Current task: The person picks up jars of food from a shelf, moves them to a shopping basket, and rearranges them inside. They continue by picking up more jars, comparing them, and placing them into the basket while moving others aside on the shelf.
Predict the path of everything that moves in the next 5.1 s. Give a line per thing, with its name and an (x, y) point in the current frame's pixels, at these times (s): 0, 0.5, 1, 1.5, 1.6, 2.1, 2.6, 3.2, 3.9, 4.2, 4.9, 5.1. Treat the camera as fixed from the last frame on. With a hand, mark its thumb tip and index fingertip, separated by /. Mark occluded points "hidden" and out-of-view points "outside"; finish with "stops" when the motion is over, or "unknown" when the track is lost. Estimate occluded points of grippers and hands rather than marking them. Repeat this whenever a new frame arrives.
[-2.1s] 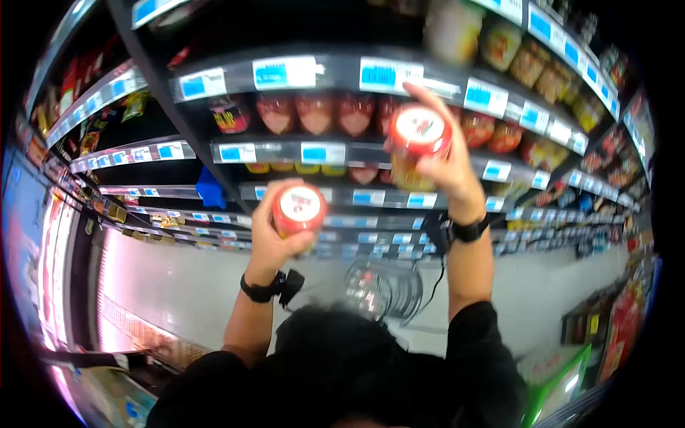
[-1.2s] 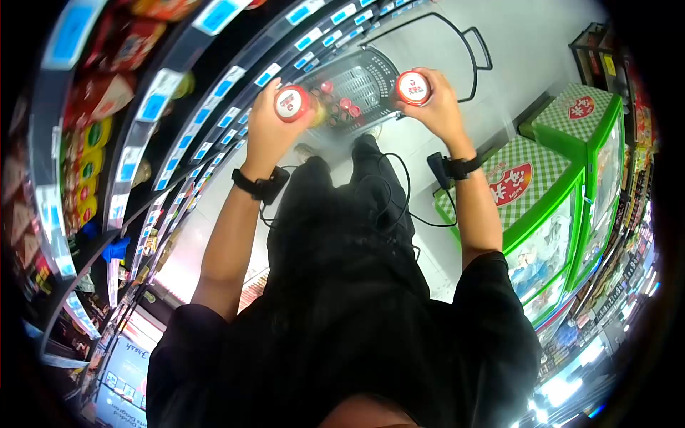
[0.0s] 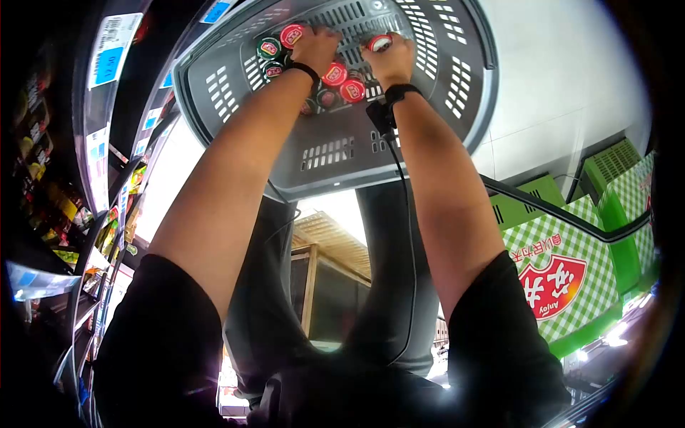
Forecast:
red-lidded chili sauce jar: (379, 45) (352, 33) (332, 28) (306, 26) (308, 26) (308, 26) hidden hidden hidden hidden hidden hidden
left hand: (330, 49)/(338, 38) (332, 51)/(336, 46) (320, 54)/(323, 42) (300, 62)/(304, 54) (297, 64)/(303, 54) (194, 178)/(206, 149) unknown
right hand: (365, 49)/(389, 38) (355, 42)/(362, 19) (336, 38)/(349, 13) (326, 35)/(330, 18) (324, 34)/(331, 15) (412, 175)/(404, 177) unknown

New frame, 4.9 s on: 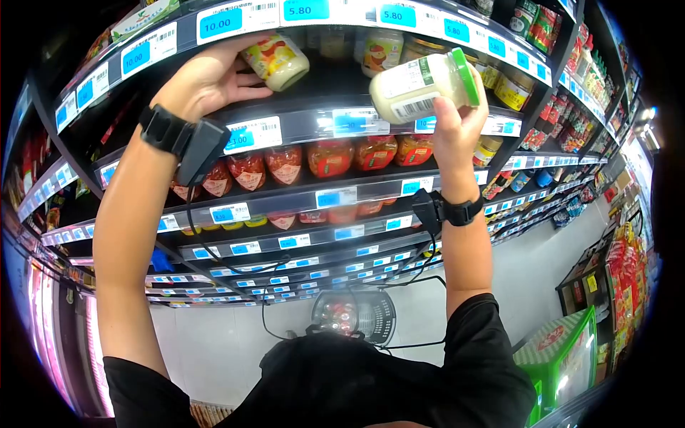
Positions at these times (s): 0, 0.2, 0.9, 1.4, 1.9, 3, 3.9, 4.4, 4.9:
green-lidded mayonnaise jar: (423, 87) (436, 74) (518, 94) (504, 85) (487, 82) stops
green-lidded mayonnaise jar with yellow label: (274, 60) (274, 67) (412, 69) (429, 66) (429, 66) (429, 66) (429, 66) (429, 66) hidden
red-lidded chili sauce jar: hidden hidden hidden hidden hidden hidden (185, 90) (164, 99) (125, 143)
red-lidded chili sauce jar: hidden hidden hidden hidden hidden hidden (299, 52) (260, 67) (229, 99)
left hand: (269, 35)/(266, 40) (268, 45)/(269, 44) (399, 62)/(382, 56) (386, 44)/(378, 47) unknown
right hand: (431, 96)/(451, 58) (436, 81)/(461, 53) (509, 92)/(528, 81) (490, 92)/(510, 75) (485, 70)/(495, 66) (328, 75)/(326, 74) (303, 60)/(297, 32) (241, 89)/(263, 44) (210, 122)/(250, 26)

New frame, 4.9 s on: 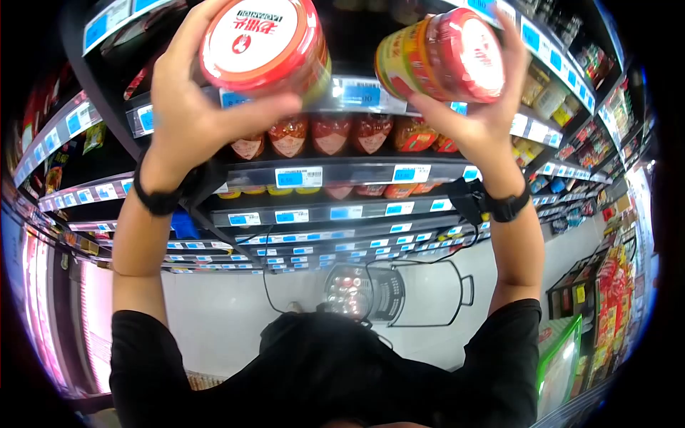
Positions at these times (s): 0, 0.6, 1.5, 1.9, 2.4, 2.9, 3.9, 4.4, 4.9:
red-lidded chili sauce jar: (270, 53) (377, 267) (366, 296) (362, 300) (361, 302) (358, 304) (371, 298) hidden hidden
red-lidded chili sauce jar: (439, 59) (430, 281) (367, 304) (361, 306) (361, 307) (359, 312) (374, 305) hidden hidden
left hand: (291, 109)/outside (377, 278)/(377, 253) (364, 296)/(368, 292) (360, 299)/(365, 296) (361, 300)/(364, 299) (357, 302)/(361, 301) (356, 291)/(357, 292) (433, 259)/(435, 258) (389, 244)/(394, 242)
right hand: (400, 71)/(476, 4) (422, 291)/(438, 271) (369, 305)/(373, 302) (360, 308)/(364, 305) (361, 310)/(363, 306) (358, 315)/(363, 308) (380, 306)/(378, 306) (457, 269)/(455, 265) (583, 304)/(596, 303)

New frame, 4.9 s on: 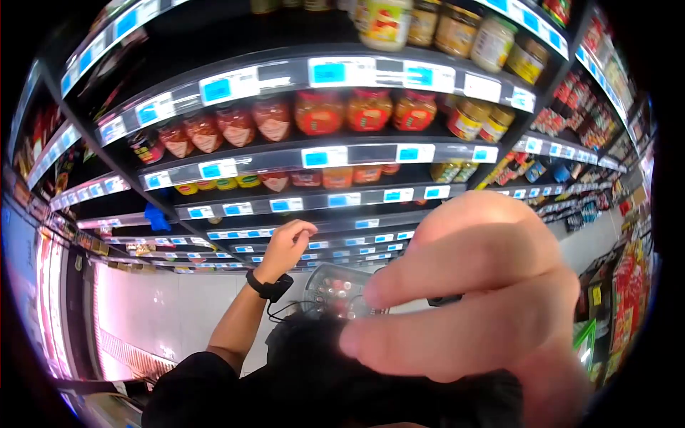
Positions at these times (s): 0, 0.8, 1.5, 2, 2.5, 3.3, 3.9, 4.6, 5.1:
red-lidded chili sauce jar: hidden hidden (255, 9) hidden hidden (197, 36) (240, 171) (363, 287) (356, 291)
red-lidded chili sauce jar: hidden hidden outside (285, 1) (277, 13) (258, 18) (403, 198) (382, 309) (366, 297)
left hand: (307, 233)/(314, 231) (209, 34)/(217, 22) (226, 17)/(230, 8) unknown
right hand: (410, 363)/(409, 382) (278, 19)/(261, 4) outside (265, 2)/outside (254, 2)/outside (249, 38)/outside (407, 216)/(422, 159) (378, 310)/(388, 305) (362, 299)/(371, 295)

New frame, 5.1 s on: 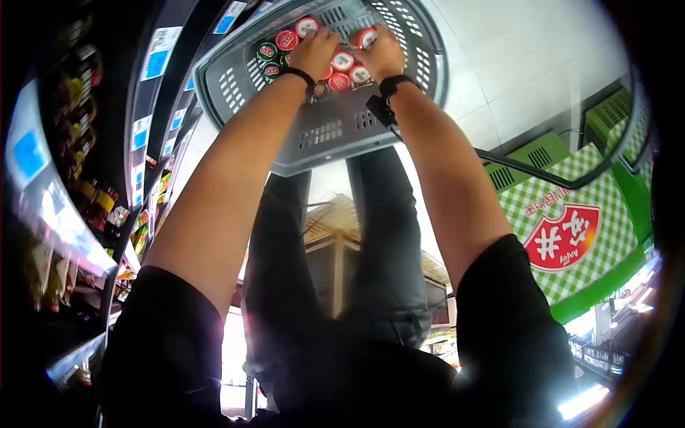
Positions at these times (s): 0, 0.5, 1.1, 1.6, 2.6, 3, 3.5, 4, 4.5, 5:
red-lidded chili sauce jar: (365, 40) (354, 27) (340, 21) (326, 19) hidden hidden hidden hidden hidden hidden
left hand: (326, 53)/(337, 38) (337, 43)/(345, 37) (334, 46)/(345, 37) (311, 72)/(320, 60) outside outside unknown
right hand: (357, 51)/(375, 27) (356, 32)/(361, 18) (347, 21)/(348, 5) (337, 15)/(334, 10) unknown

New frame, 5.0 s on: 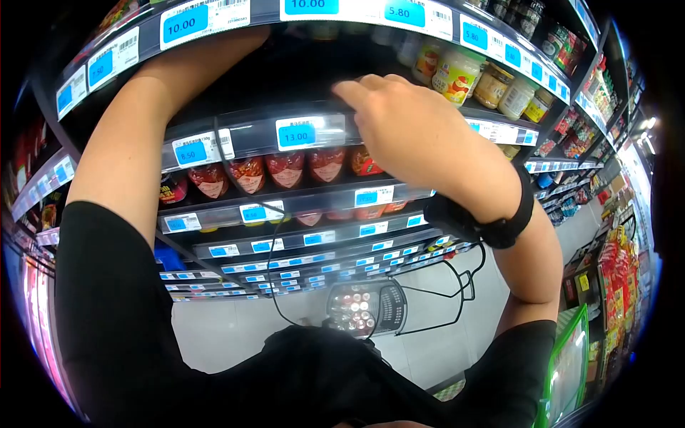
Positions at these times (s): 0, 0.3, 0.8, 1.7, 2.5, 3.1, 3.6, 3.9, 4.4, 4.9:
red-lidded chili sauce jar: hidden hidden (281, 59) (209, 77) (207, 82) (210, 84) (206, 81) (212, 81) (177, 97) (364, 286)
red-lidded chili sauce jar: hidden hidden hidden hidden hidden (288, 58) (301, 59) (288, 64) (296, 71) (438, 279)
right hand: (369, 120)/(351, 92) (377, 90)/(373, 71) (371, 93)/(356, 71) (293, 29)/(292, 14) (286, 23)/(285, 8) (264, 41)/(266, 20) (284, 74)/(300, 41) (274, 81)/(286, 44) (286, 111)/(303, 28) (430, 295)/(448, 258)

